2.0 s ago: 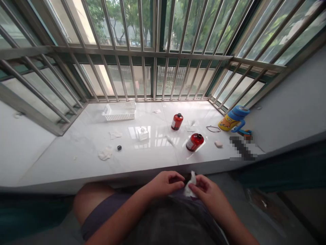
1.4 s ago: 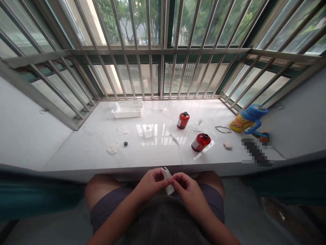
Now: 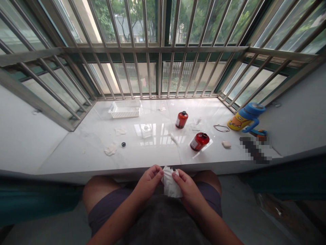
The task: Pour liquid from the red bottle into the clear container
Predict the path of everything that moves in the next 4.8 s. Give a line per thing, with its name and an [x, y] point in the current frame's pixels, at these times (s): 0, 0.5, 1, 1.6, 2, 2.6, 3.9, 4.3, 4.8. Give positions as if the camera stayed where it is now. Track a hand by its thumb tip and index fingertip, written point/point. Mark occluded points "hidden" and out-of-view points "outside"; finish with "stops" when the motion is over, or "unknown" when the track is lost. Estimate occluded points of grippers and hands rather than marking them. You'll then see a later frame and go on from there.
white tissue: [172, 183] [166, 176] [167, 174] [166, 170] [166, 171] [166, 169] [166, 176] [173, 160] [175, 143]
left hand: [164, 170]/[162, 176] [154, 164]/[154, 168] [157, 165]/[155, 168] [153, 162]/[153, 166] [163, 171]/[162, 172] [164, 173]/[165, 173] [164, 177]/[165, 182] [157, 171]/[159, 169] [141, 145]/[140, 141]
right hand: [173, 173]/[173, 179] [176, 173]/[179, 168] [181, 169]/[177, 170] [176, 168]/[175, 168] [175, 167]/[174, 167] [174, 164]/[171, 164] [172, 165]/[168, 168] [175, 159]/[175, 160] [178, 146]/[175, 147]

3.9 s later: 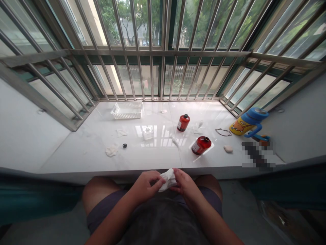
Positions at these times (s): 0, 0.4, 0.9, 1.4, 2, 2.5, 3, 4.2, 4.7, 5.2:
white tissue: [168, 180] [174, 163] [176, 146] [174, 149] [148, 172] [179, 148] [140, 165] [164, 139] [120, 176] [175, 134]
clear square container: [148, 133] [148, 133] [148, 133] [148, 132] [116, 139] [84, 154] [76, 157] [71, 160] stops
white pump head with tube: [175, 141] [175, 141] [175, 141] [172, 141] [173, 125] stops
left hand: [165, 180]/[166, 186] [158, 175]/[160, 172] [142, 146]/[142, 143] [151, 136]/[147, 127] [122, 141]/[114, 134] [96, 152]/[83, 148] [90, 154]/[77, 151] [84, 156]/[71, 154] [83, 157]/[68, 156] [84, 156]/[70, 154]
right hand: [174, 168]/[169, 171] [176, 163]/[176, 163] [179, 149]/[177, 150] [177, 156]/[173, 149] [155, 184]/[146, 175] [181, 152]/[179, 146] [143, 175]/[139, 166] [168, 144]/[164, 138] [128, 184]/[119, 176] [178, 139]/[177, 134]

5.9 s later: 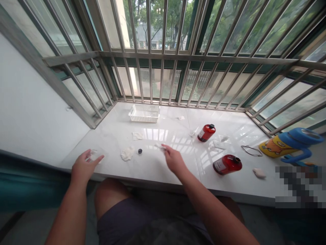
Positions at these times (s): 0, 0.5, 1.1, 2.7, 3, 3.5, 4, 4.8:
white tissue: [160, 146] [158, 150] [157, 168] [175, 135] [142, 186] [170, 124] [162, 140] [145, 172]
left hand: [103, 155]/[91, 150] [101, 154]/[88, 150] [148, 156]/[153, 162] [123, 158]/[122, 159] [116, 158]/[116, 161] stops
right hand: [166, 151]/[162, 146] [161, 158]/[156, 150] [160, 160]/[162, 164] [179, 137]/[177, 137] [147, 189]/[143, 186] [169, 128]/[169, 127] unknown

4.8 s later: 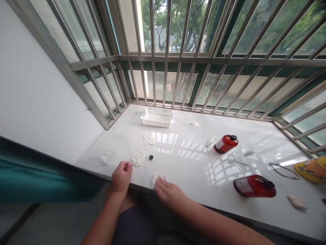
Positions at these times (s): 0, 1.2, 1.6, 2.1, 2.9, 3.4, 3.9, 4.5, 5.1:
white tissue: [155, 180] [207, 155] [185, 208] [214, 181] [235, 200] [197, 182] [172, 168] [197, 143] [142, 191]
right hand: [162, 190]/[155, 184] [211, 165]/[203, 157] [193, 218]/[182, 208] [224, 195]/[213, 183] [237, 210]/[228, 203] [203, 192]/[195, 181] [175, 179]/[171, 174] [194, 148]/[194, 145] [148, 199]/[143, 199]

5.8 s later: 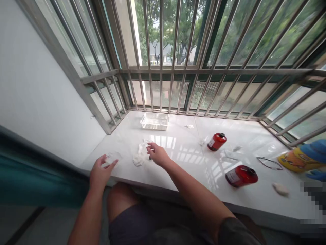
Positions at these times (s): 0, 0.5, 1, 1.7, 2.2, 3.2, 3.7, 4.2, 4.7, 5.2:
clear square container: [112, 160] [165, 162] [184, 165] [181, 164] [180, 163] [180, 165] [183, 169] [189, 174] stops
large red bottle: [241, 176] [241, 176] [241, 176] [226, 170] [219, 169] [218, 169] [214, 168] [211, 167] stops
left hand: [117, 159]/[107, 155] [165, 167]/[160, 155] [185, 169]/[183, 158] [183, 169]/[179, 155] [183, 169]/[177, 156] [182, 170]/[175, 157] [186, 176]/[179, 161] [193, 183]/[185, 164] [195, 184]/[188, 163] [196, 184]/[188, 163]
right hand: [149, 150]/[148, 146] [197, 181]/[200, 189] [252, 182]/[266, 183] [220, 171]/[231, 164] [213, 171]/[222, 162] [212, 172]/[221, 163] [209, 174]/[217, 161] [215, 173]/[216, 158] [218, 170]/[216, 157] [217, 170]/[214, 157]

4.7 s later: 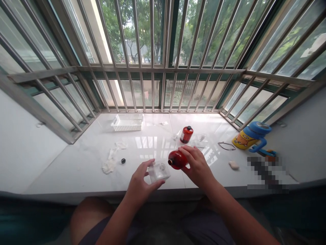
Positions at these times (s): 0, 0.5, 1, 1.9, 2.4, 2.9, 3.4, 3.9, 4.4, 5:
right hand: [183, 161]/[179, 149] [182, 162]/[177, 151] [182, 161]/[176, 151] [181, 168]/[177, 154] [182, 163]/[174, 152] [181, 162]/[172, 152] [181, 161]/[172, 152] [180, 160]/[171, 151] stops

